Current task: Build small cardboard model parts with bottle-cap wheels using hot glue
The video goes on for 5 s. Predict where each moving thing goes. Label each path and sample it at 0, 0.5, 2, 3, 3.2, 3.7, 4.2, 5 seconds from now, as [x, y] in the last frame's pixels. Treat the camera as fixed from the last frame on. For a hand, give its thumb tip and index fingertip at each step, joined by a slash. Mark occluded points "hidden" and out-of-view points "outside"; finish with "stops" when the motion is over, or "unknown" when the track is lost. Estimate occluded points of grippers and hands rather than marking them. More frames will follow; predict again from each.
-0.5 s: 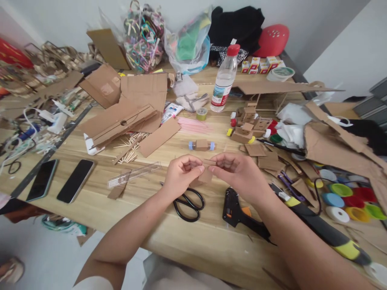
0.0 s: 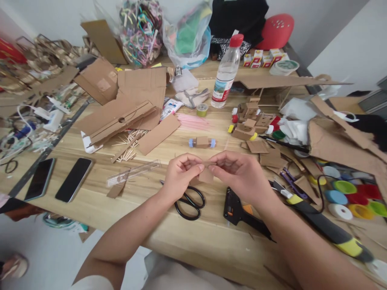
left hand: [209, 165]/[200, 165] [207, 167]/[199, 163] [214, 169]/[203, 168] [216, 171]/[204, 173] [213, 166]/[201, 169] [209, 164]/[197, 167] [211, 165]/[198, 169] [212, 166]/[199, 170]
right hand: [206, 167]/[205, 166] [213, 165]/[204, 171] [205, 167]/[203, 170] [201, 167]/[211, 179] [211, 164]/[210, 173] [217, 173]/[203, 182] [212, 169]/[208, 179] [209, 171]/[206, 180]

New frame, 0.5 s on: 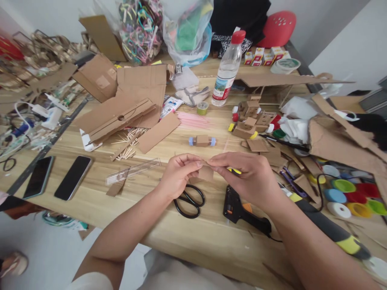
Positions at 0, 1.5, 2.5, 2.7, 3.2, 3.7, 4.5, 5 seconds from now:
left hand: [207, 166]/[199, 162] [215, 168]/[203, 166] [217, 169]/[204, 171] [214, 165]/[201, 167] [210, 163]/[197, 166] [212, 164]/[198, 168] stops
right hand: [214, 164]/[205, 170] [206, 166]/[203, 169] [202, 166]/[212, 178] [211, 163]/[210, 171] [217, 172]/[203, 180] [213, 167]/[209, 178] [209, 170]/[206, 178] [211, 166]/[207, 175]

